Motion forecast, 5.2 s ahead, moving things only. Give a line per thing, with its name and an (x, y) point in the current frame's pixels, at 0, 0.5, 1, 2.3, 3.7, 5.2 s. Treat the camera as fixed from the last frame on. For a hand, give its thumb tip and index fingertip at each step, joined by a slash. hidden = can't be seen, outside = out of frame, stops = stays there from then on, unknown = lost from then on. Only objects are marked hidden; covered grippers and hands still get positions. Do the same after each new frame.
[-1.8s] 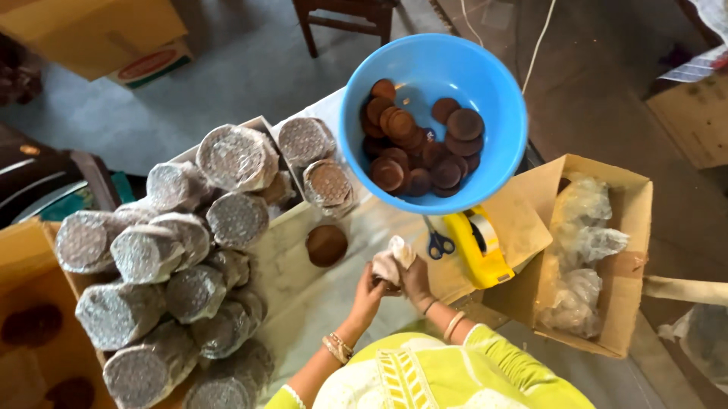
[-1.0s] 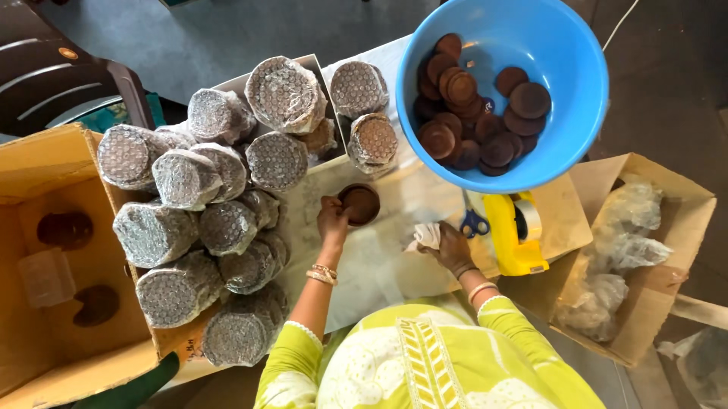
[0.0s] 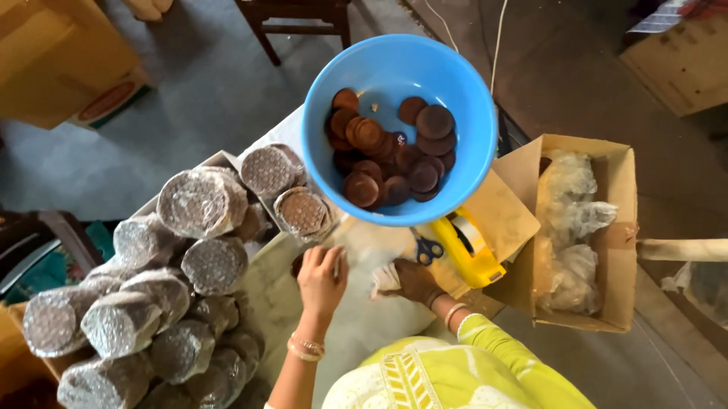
white wiping cloth: (387, 278) (388, 283) (390, 279) (382, 271) (385, 276) (382, 260)
small brown clay disc: (412, 110) (412, 110) (408, 119) (306, 263) (371, 247) hidden
left hand: (342, 252)/(339, 245) (412, 126)/(416, 110) (408, 124)/(409, 103) (291, 269)/(285, 266) (358, 250)/(354, 248) (366, 286)/(364, 268)
right hand: (380, 294)/(392, 271) (382, 298)/(393, 275) (385, 296)/(395, 275) (374, 285)/(385, 262) (378, 292)/(390, 269) (377, 110)/(382, 91)

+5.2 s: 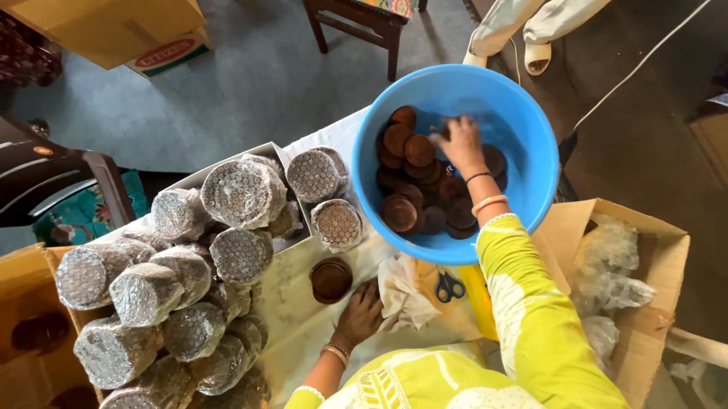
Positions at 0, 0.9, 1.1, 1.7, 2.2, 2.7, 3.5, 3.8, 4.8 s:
white wiping cloth: (404, 291) (385, 276) (390, 283) (370, 298) (403, 281) (405, 277) (419, 320) stops
brown clay disc: hidden (341, 312) (329, 307) (367, 338) (323, 274) (327, 272) (330, 280) stops
left hand: (381, 313)/(384, 294) (340, 310)/(344, 295) (323, 308)/(328, 296) (369, 334)/(377, 322) (318, 275)/(306, 268) (322, 277)/(311, 269) (381, 323)/(381, 299) stops
right hand: (436, 139)/(447, 121) (361, 311)/(359, 291) (396, 293)/(385, 275) (361, 315)/(364, 313) (415, 292)/(418, 293) (406, 303)/(407, 284) (395, 299)/(399, 288) (409, 153)/(418, 143) (435, 125)/(451, 106)

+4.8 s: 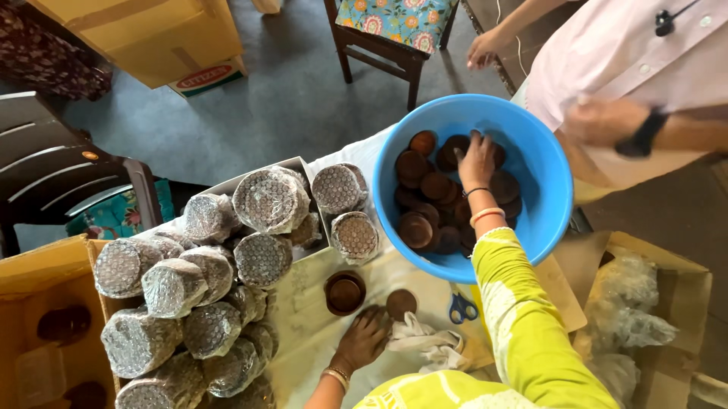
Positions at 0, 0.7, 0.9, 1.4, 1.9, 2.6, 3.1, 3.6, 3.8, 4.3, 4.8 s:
white wiping cloth: (425, 341) (425, 341) (425, 341) (425, 341) (425, 295) (409, 290) (424, 294) (425, 297) (421, 301) (410, 315) (407, 322)
brown clay disc: (457, 149) (433, 156) (447, 155) (387, 326) (371, 331) (391, 351) (346, 288) (351, 290) (361, 296) stops
left hand: (387, 340)/(390, 319) (385, 339)/(390, 318) (385, 336)/(390, 316) (373, 321)/(386, 307) (356, 323)/(369, 309) (389, 354)/(394, 339) (340, 287)/(336, 274) (342, 290)/(334, 280) (363, 284)/(361, 280) (435, 194)/(434, 181) (424, 153)/(419, 149)
right hand: (454, 149)/(471, 132) (437, 149)/(442, 144) (453, 149)/(456, 145) (395, 319)/(394, 309) (434, 329)/(432, 310) (412, 315)/(416, 309) (429, 320)/(435, 310) (429, 322)/(436, 313) (428, 325)/(435, 314) (427, 336)/(433, 326) (428, 339)/(435, 333)

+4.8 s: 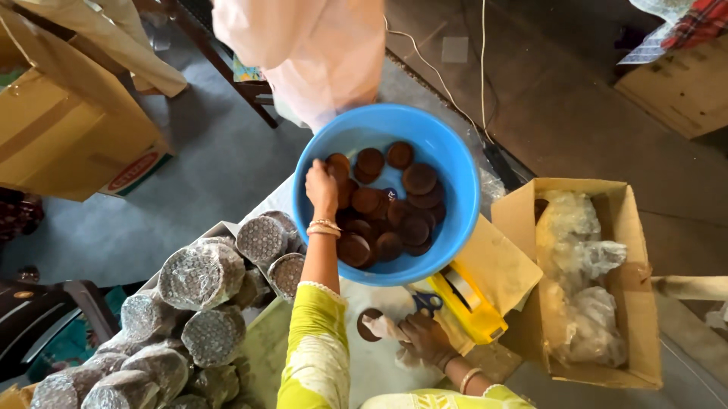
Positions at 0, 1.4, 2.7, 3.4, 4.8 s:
left hand: (332, 170)/(326, 168) (336, 194)/(327, 179) (328, 189)/(323, 178) (384, 205)/(378, 173) (423, 193)/(426, 171)

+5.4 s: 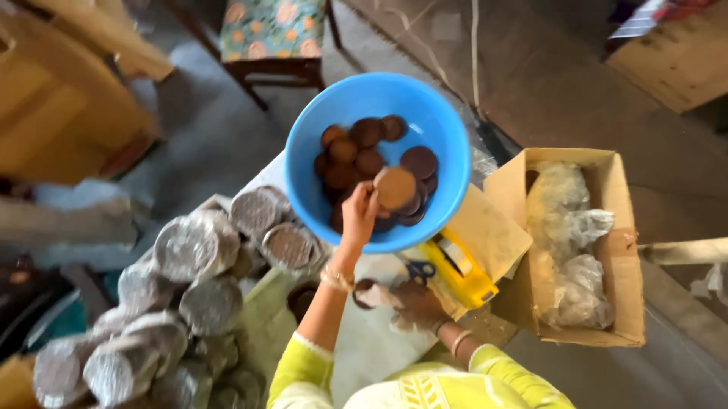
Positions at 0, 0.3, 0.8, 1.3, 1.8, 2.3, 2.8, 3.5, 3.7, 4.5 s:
white wiping cloth: (381, 298) (380, 281) (339, 323) (387, 296) (387, 297) (388, 296) (391, 292) (390, 296) stops
brown clay disc: (395, 187) (386, 306) (379, 317) (307, 284) (314, 281) (309, 286) (309, 286) (310, 281) stops
left hand: (378, 192)/(380, 186) (369, 298)/(377, 290) (368, 316)/(382, 300) (306, 291)/(291, 288) (308, 288)/(293, 293) (306, 294)/(296, 281) (288, 294)/(285, 288) (322, 284)/(292, 287) (324, 284)/(291, 283) (316, 285)/(295, 270)
right hand: (395, 307)/(391, 292) (401, 288)/(399, 276) (364, 302)/(366, 297) (402, 279)/(403, 267) (401, 281)/(403, 269) (400, 279)/(403, 269) (405, 275)/(406, 259) (405, 273)/(399, 262) stops

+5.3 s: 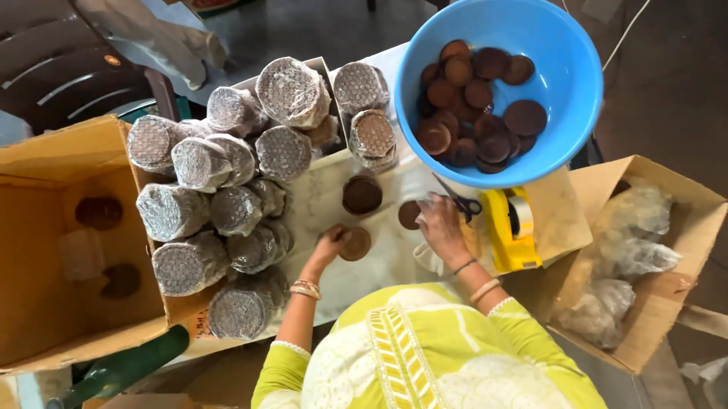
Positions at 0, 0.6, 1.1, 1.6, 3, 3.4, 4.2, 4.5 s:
white wiping cloth: (430, 244) (450, 234) stops
brown clay disc: (411, 215) (384, 194) (359, 194) (358, 194) (365, 196) (365, 196) hidden hidden
brown clay disc: (353, 243) (355, 241) (355, 241) (354, 240) (362, 251) (353, 217) (362, 199) (363, 199)
left hand: (349, 234)/(348, 232) (350, 227)/(344, 211) (350, 229)/(343, 209) (350, 228)/(341, 209) (366, 262)/(351, 233) (341, 216)/(342, 211) (348, 195)/(341, 190) (347, 199)/(342, 192)
right hand: (421, 224)/(420, 200) (390, 190)/(392, 183) (369, 195)/(382, 180) (370, 197)/(383, 185) (419, 250)/(414, 227) (430, 247)/(421, 232) stops

